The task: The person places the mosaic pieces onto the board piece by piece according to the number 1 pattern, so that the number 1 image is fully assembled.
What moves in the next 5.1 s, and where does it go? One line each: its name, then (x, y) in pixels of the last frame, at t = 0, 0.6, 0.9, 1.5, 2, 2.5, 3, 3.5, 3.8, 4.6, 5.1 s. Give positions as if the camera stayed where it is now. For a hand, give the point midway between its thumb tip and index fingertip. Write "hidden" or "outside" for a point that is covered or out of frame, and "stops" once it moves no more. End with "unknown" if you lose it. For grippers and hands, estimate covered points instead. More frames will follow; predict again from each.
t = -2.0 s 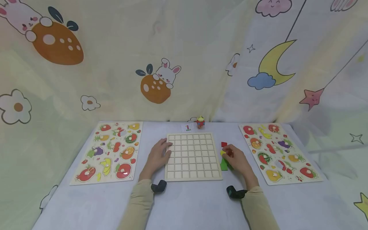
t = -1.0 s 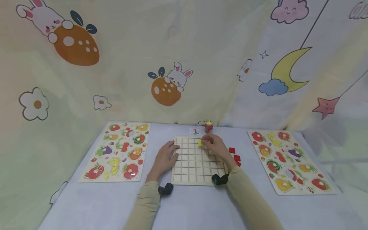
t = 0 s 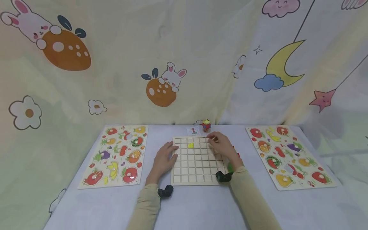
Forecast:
red square tile: (231, 148) (231, 148) (230, 144) (208, 140) (197, 145) stops
red square tile: (238, 155) (238, 155) (238, 155) (238, 155) (238, 155) (237, 155) (236, 155) (228, 149) (213, 146) (196, 151) (197, 151)
right hand: (210, 140) (232, 149) (231, 145) (208, 141) (197, 146) (212, 138) (236, 156) (229, 148) (214, 145) (196, 152) (214, 151)

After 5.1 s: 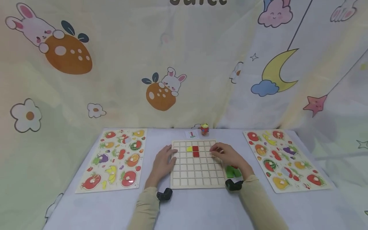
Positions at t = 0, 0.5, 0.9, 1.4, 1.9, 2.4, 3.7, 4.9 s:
red square tile: (236, 165) (237, 165) (234, 163) (210, 153) (197, 160) stops
green square tile: (237, 173) (237, 173) (237, 173) (237, 173) (237, 173) (237, 173) (222, 162) (191, 167)
right hand: (213, 153) (239, 167) (236, 165) (212, 152) (199, 159) (199, 160) (222, 160) (220, 167)

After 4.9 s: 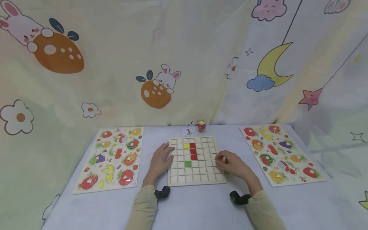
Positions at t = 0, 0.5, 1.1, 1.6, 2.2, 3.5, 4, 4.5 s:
green square tile: hidden (229, 172) (222, 166) (196, 164) stops
right hand: (217, 163) (232, 174) (224, 165) (198, 163) (197, 165) (197, 165) (225, 162) (231, 164)

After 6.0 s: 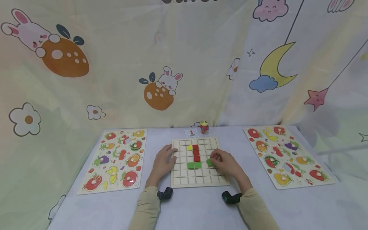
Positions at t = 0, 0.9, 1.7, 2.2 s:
right hand: (212, 160) (206, 165) stops

